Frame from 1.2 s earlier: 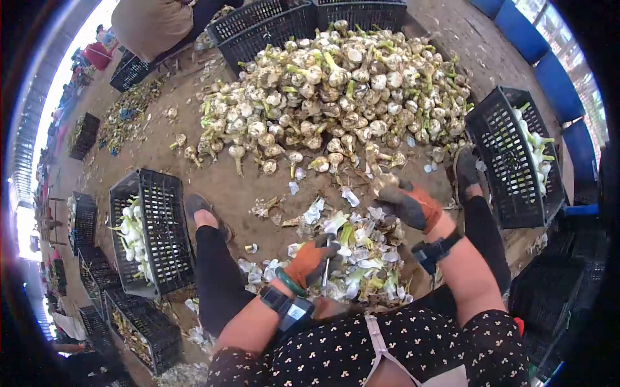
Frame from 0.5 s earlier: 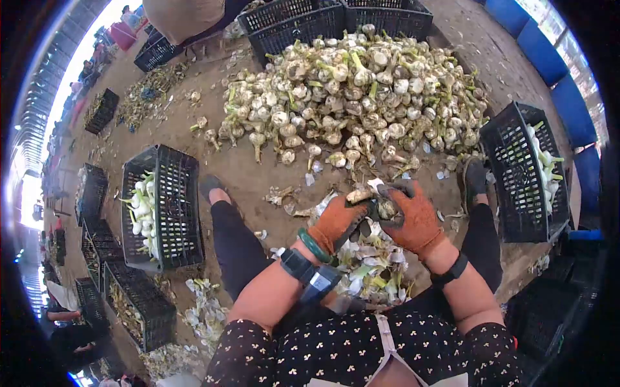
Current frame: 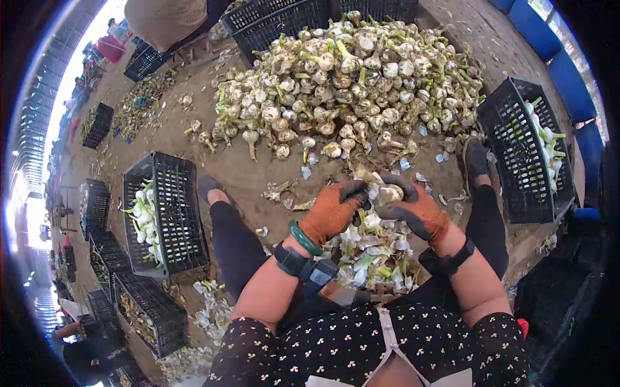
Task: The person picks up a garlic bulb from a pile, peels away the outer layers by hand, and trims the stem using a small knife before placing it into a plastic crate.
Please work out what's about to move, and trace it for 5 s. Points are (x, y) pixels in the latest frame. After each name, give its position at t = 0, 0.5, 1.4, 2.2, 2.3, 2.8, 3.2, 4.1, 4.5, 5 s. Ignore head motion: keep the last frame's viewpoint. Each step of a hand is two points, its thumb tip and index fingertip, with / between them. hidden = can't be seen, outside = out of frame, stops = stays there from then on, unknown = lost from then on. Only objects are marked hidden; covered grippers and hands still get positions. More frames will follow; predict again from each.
white garlic bulb: (388, 194) (394, 199) (385, 195) (376, 204) (376, 208) (375, 201) (374, 197) (375, 201) (364, 223) (371, 226)
left hand: (362, 198)/(366, 190) (366, 206)/(366, 198) (359, 200)/(353, 178) (357, 215)/(358, 199) (355, 211)/(357, 198) (333, 188)/(323, 167) (357, 212)/(354, 192) (357, 215)/(354, 197) (342, 214)/(348, 195) (351, 208)/(345, 195)
right hand: (385, 211)/(383, 179) (393, 211)/(388, 186) (395, 178)/(381, 172) (374, 214)/(373, 185) (377, 217)/(372, 188) (393, 193)/(369, 197) (374, 206)/(362, 199) (373, 209)/(366, 202) (366, 238)/(359, 223) (373, 240)/(369, 200)

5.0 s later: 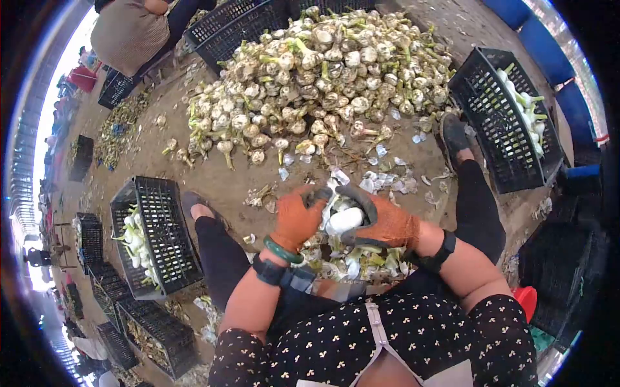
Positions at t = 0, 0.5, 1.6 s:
white garlic bulb: (345, 218) (545, 67) hidden
pink-streaked garlic bulb: (358, 129) hidden (337, 179)
left hand: (325, 203)/(318, 191) (323, 239)/(322, 230) (327, 190)/(339, 191)
right hand: (351, 232)/(342, 192) (409, 95)/(409, 84) (345, 198)/(349, 157)

